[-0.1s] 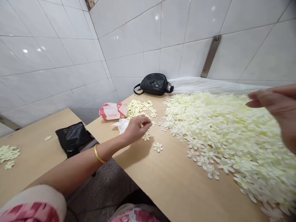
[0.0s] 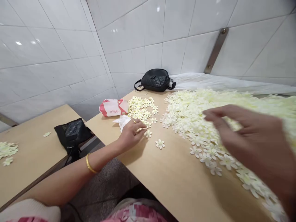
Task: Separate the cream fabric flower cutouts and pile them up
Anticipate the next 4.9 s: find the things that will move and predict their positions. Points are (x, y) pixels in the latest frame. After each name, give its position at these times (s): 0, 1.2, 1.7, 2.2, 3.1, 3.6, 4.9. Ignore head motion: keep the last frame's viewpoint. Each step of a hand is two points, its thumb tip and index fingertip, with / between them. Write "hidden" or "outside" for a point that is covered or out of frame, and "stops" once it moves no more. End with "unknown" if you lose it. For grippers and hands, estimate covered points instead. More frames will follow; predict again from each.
pink and white tissue pack: (114, 107) (114, 107) (99, 105) (102, 109) stops
crumpled white tissue: (122, 122) (122, 122) (122, 122) (122, 124) (116, 123) stops
left hand: (146, 130)/(148, 131) (138, 105)/(136, 99) (114, 104)/(115, 105) (126, 119)/(126, 108) (144, 105)/(140, 98) (155, 103)/(152, 100) (147, 103)/(143, 93)

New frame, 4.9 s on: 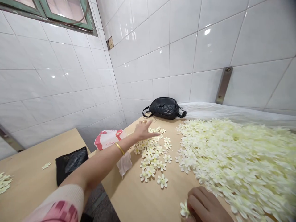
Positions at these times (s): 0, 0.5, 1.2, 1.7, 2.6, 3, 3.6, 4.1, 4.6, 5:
layered cream fabric flower cutout: hidden (184, 209) (184, 210) (185, 211) hidden hidden outside outside outside outside
cream fabric flower cutout: (162, 181) (162, 181) (162, 181) (166, 171) (158, 175) stops
left hand: (159, 136)/(153, 122) (151, 133)/(146, 132) (158, 145)/(153, 148) (175, 182)/(171, 162) (154, 126)/(148, 127) (170, 136)/(163, 134) outside outside outside outside

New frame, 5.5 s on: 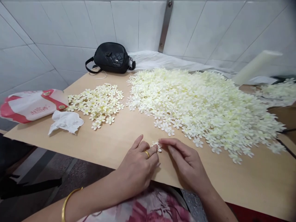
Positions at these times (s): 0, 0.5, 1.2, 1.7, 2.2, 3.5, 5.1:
layered cream fabric flower cutout: (157, 146) (159, 147) (164, 111) (163, 113) (165, 108) (176, 105) (154, 115)
left hand: (157, 163)/(159, 163) (156, 156)/(163, 147) (167, 111)/(163, 110) (162, 114)/(161, 116) (166, 104)/(167, 113) (161, 98)/(168, 109) (147, 104)/(162, 106)
right hand: (170, 147)/(161, 143) (166, 141)/(163, 146) (165, 110)/(161, 109) (166, 114)/(162, 115) (171, 110)/(165, 109) (174, 106)/(167, 109) (159, 96)/(156, 90)

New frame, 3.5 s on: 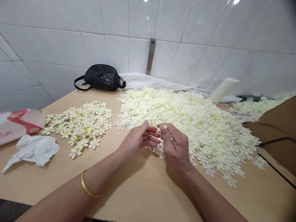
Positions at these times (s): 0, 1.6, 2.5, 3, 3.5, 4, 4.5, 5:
layered cream fabric flower cutout: (164, 128) (144, 136) (149, 130) (149, 132) (153, 131) (153, 129) (152, 131) (154, 129)
left hand: (149, 121)/(157, 132) (137, 124)/(151, 126) (151, 136)/(149, 125) (152, 128)/(149, 134) (155, 127)/(150, 135) (151, 127)/(151, 137) (152, 127)/(150, 138) (153, 134)/(158, 132)
right hand: (162, 129)/(157, 132) (147, 119)/(145, 111) (154, 133)/(149, 130) (151, 131)/(149, 128) (154, 127)/(155, 137) (157, 126)/(156, 137) (155, 127)/(158, 135) (157, 124)/(155, 133)

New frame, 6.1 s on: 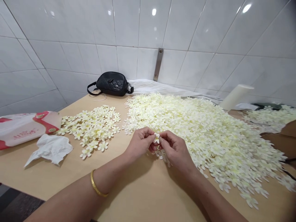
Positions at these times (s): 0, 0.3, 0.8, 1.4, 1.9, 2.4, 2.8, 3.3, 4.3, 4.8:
left hand: (159, 136)/(156, 138) (157, 139)/(156, 140) (158, 130)/(159, 137) (160, 133)/(159, 142) (161, 133)/(158, 140) (159, 137)/(155, 140) (160, 136)/(155, 139) (156, 132)/(153, 138) (157, 131)/(156, 139) (159, 134)/(156, 139)
right hand: (160, 140)/(158, 142) (158, 140)/(157, 143) (162, 140)/(155, 134) (163, 138)/(157, 138) (163, 137)/(159, 141) (160, 138)/(157, 140) (163, 135)/(164, 139) (190, 124)/(186, 125) (163, 137)/(160, 143) (166, 134)/(165, 140)

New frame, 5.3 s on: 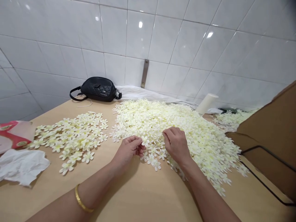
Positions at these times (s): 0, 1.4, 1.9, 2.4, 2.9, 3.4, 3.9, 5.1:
right hand: (167, 134)/(164, 136) (150, 143)/(145, 147) (150, 143)/(147, 146) (151, 144)/(145, 146) (152, 142)/(147, 139) (147, 145)/(142, 144) (148, 146)/(142, 144) (190, 149)/(186, 150)

